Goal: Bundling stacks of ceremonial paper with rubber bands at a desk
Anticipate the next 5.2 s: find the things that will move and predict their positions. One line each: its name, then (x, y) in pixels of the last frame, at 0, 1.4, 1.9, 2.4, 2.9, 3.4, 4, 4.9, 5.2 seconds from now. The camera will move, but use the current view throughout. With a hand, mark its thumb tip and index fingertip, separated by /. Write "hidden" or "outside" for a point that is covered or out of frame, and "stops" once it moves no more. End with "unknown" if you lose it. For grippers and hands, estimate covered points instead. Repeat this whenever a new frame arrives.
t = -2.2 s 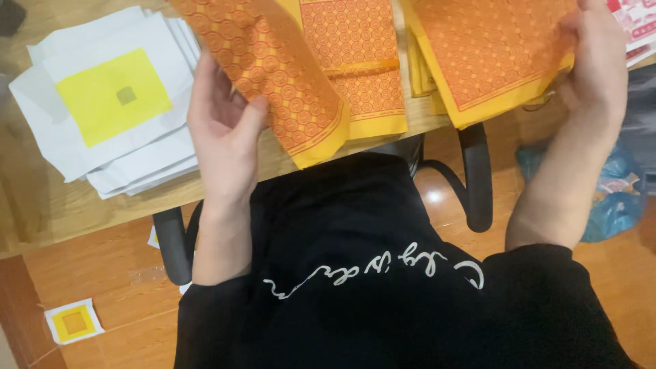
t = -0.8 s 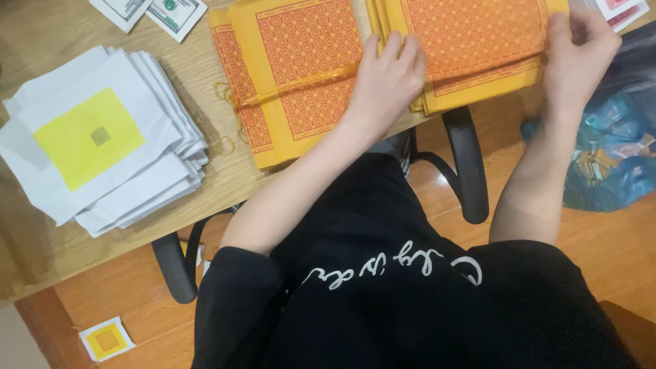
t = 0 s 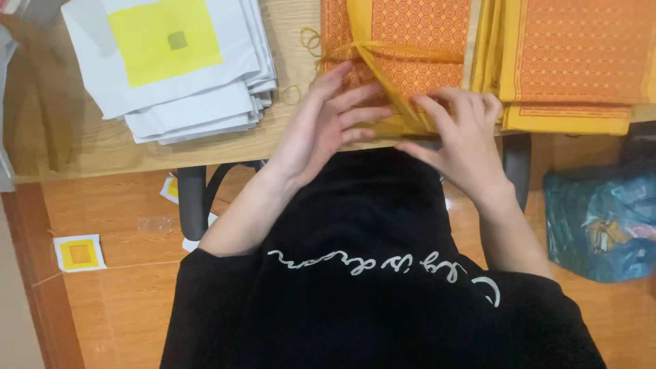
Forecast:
orange patterned ceremonial paper sheaf: (410, 62) (432, 126) (436, 130) (433, 130) (431, 130) (430, 111) (598, 63) (579, 126) (579, 126)
orange patterned ceremonial paper sheaf: hidden (417, 123) (420, 126) (418, 127) (418, 129) (403, 111) (407, 68) (611, 53) (602, 61)
left hand: (338, 79)/(357, 58) (417, 153)/(417, 90) (410, 151)/(420, 94) (410, 153)/(420, 93) (410, 154)/(421, 93) (392, 128)/(392, 72) (342, 67)/(328, 35) (468, 122)/(502, 94) (387, 141)/(398, 103)
right hand: (400, 146)/(420, 96) (438, 151)/(430, 83) (443, 156)/(436, 87) (444, 158)/(434, 89) (448, 161)/(435, 89) (432, 114)/(446, 101) (648, 59)/(653, 31) outside (504, 115)/(494, 99)

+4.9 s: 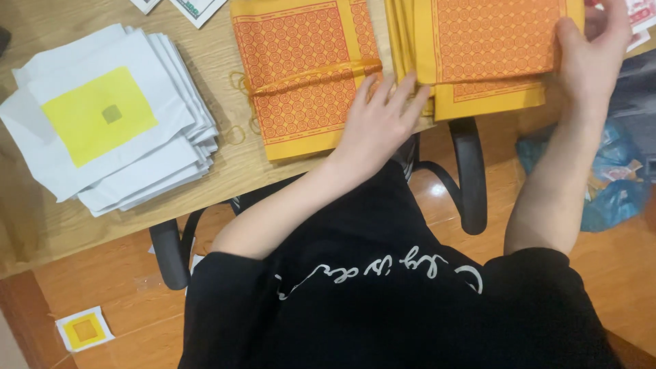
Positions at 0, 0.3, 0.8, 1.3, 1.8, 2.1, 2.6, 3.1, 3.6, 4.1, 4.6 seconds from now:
orange patterned ceremonial paper sheaf: (497, 29) (477, 42) (477, 42) (477, 42) (477, 42) (477, 42) (477, 42) (477, 42) hidden hidden hidden
orange patterned ceremonial paper sheaf: (297, 77) (297, 77) (316, 117) (328, 123) (342, 131) (349, 132) (354, 130) (325, 119) (503, 44) (505, 100) (505, 100)
orange patterned ceremonial paper sheaf: hidden hidden hidden (313, 130) (323, 121) (327, 121) (326, 120) (310, 114) (213, 98) (325, 35) (500, 29)
left hand: (403, 116)/(421, 84) (333, 151)/(330, 115) (327, 174)/(327, 158) (294, 127)/(298, 114) (340, 145)/(311, 78) (347, 153)/(311, 83) (341, 151)/(311, 84) (325, 135)/(301, 83) (201, 94)/(180, 77) (325, 84)/(337, 42) (437, 54)/(444, 53)
right hand: (570, 19)/outside (428, 104)/(414, 91) (367, 143)/(363, 128) (363, 83)/(385, 29) (349, 175)/(348, 70) (359, 176)/(350, 70) (366, 173)/(352, 77) (341, 175)/(326, 100) (561, 52)/(554, 16) (603, 23)/outside (576, 39)/(589, 25)

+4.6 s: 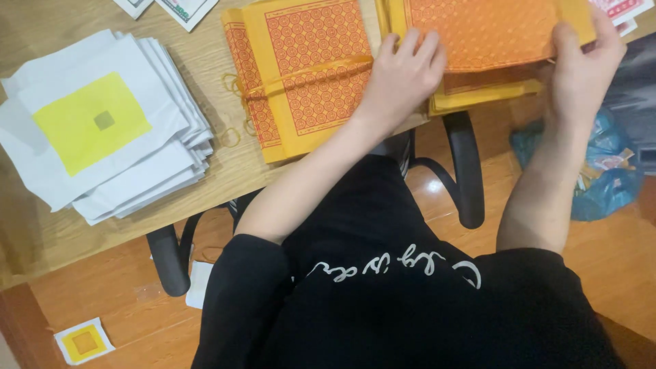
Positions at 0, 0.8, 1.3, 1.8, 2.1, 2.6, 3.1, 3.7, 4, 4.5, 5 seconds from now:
orange patterned ceremonial paper sheaf: (318, 67) (318, 67) (317, 74) (324, 157) (333, 176) (324, 78) (317, 106) (315, 108) (316, 112) (326, 81) (500, 46)
orange patterned ceremonial paper sheaf: hidden hidden hidden hidden hidden hidden (289, 113) (291, 116) (290, 121) (281, 96) (195, 90)
left hand: (426, 52)/(434, 51) (276, 150)/(255, 110) (306, 116)/(290, 91) (293, 161)/(289, 138) (301, 188)/(296, 159) (305, 131)/(268, 69) (323, 145)/(277, 62) (325, 144)/(278, 61) (327, 144)/(281, 60) (306, 123)/(272, 58) (170, 117)/(146, 84)
right hand: (562, 32)/(573, 18) (349, 137)/(343, 122) (345, 151)/(332, 120) (373, 143)/(368, 138) (373, 149)/(375, 159) (333, 68)/(331, 42) (321, 116)/(307, 44) (325, 126)/(309, 46) (328, 130)/(308, 47) (309, 100)/(312, 51) (546, 15)/outside

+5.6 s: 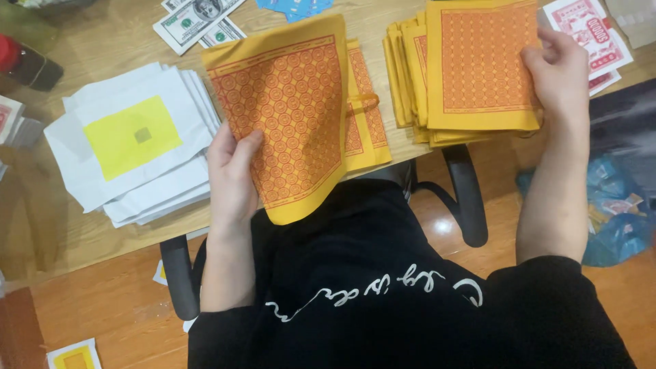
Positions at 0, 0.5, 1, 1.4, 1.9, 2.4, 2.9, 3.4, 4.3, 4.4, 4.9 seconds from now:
orange patterned ceremonial paper sheaf: (485, 64) (486, 93) (487, 130) stops
orange patterned ceremonial paper sheaf: (287, 121) (484, 67) (501, 70) (486, 74) stops
orange patterned ceremonial paper sheaf: (314, 114) (314, 114) (314, 114) (314, 114) (307, 132) (308, 132) (308, 133) (315, 132) stops
orange patterned ceremonial paper sheaf: hidden hidden hidden hidden hidden (304, 132) (293, 119) stops
left hand: (258, 134)/(258, 121) (458, 113)/(477, 88) (413, 106)/(426, 83) (331, 184)/(329, 150) (322, 179)/(323, 172) (283, 138)/(273, 163) (325, 143)/(292, 95) (331, 141)/(301, 101) stops
right hand: (533, 48)/(540, 28) (517, 83)/(545, 54) (556, 75)/(581, 52) (448, 129)/(435, 127) (371, 160)/(356, 138) (347, 101)/(372, 45) (323, 169)/(328, 95) (332, 167)/(330, 96) (337, 166)/(333, 95) stops

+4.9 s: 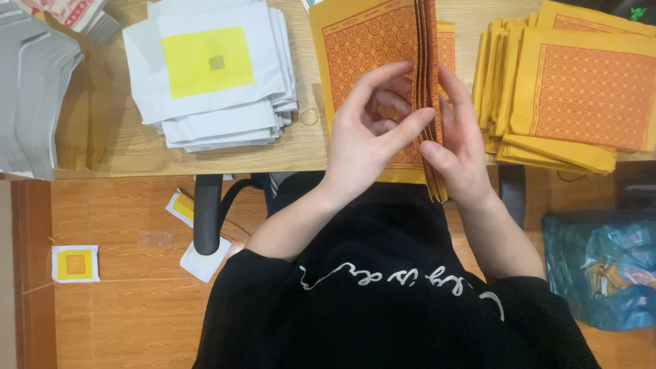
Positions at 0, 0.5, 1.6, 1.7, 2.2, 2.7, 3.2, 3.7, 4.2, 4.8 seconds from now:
orange patterned ceremonial paper sheaf: (436, 103) (428, 103) hidden hidden (570, 149) stops
orange patterned ceremonial paper sheaf: (393, 87) (392, 87) (620, 68) (634, 75) (586, 85) stops
orange patterned ceremonial paper sheaf: hidden hidden (408, 82) (408, 82) (408, 82) (407, 86) (398, 136) (425, 135) (429, 119) (447, 126)
orange patterned ceremonial paper sheaf: hidden hidden hidden hidden hidden hidden hidden hidden (419, 119) (436, 120)
left hand: (430, 116)/(411, 69) (409, 110)/(395, 65) (570, 102)/outside (591, 122)/outside (405, 163)/(420, 138) (339, 100)/(353, 101) (374, 154)/(372, 132) (359, 149)/(355, 99) (419, 136)/(421, 86) (433, 144)/(438, 90)
right hand: (425, 145)/(439, 69) (420, 139)/(433, 75) outside outside outside (425, 155)/(435, 112) (426, 189)/(421, 178) (470, 159)/(462, 146) (415, 146)/(440, 84) (412, 157)/(456, 67)

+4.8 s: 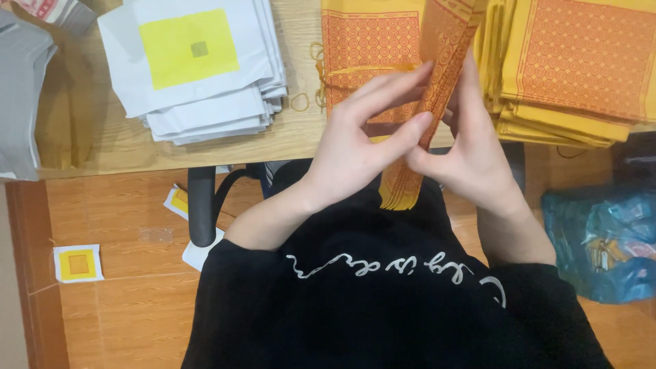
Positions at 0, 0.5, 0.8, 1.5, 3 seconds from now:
orange patterned ceremonial paper sheaf: (441, 103) (444, 113) (443, 113) (441, 115) (593, 66)
orange patterned ceremonial paper sheaf: (428, 97) (430, 105) (429, 105) (422, 107) (403, 49)
left hand: (427, 123)/(429, 65) (427, 129)/(429, 76) (429, 130)/(429, 73) (430, 131)/(428, 71) (353, 13)/outside
right hand: (405, 138)/(448, 39) (405, 143)/(442, 43) (405, 142)/(438, 45) (410, 141)/(430, 49) outside

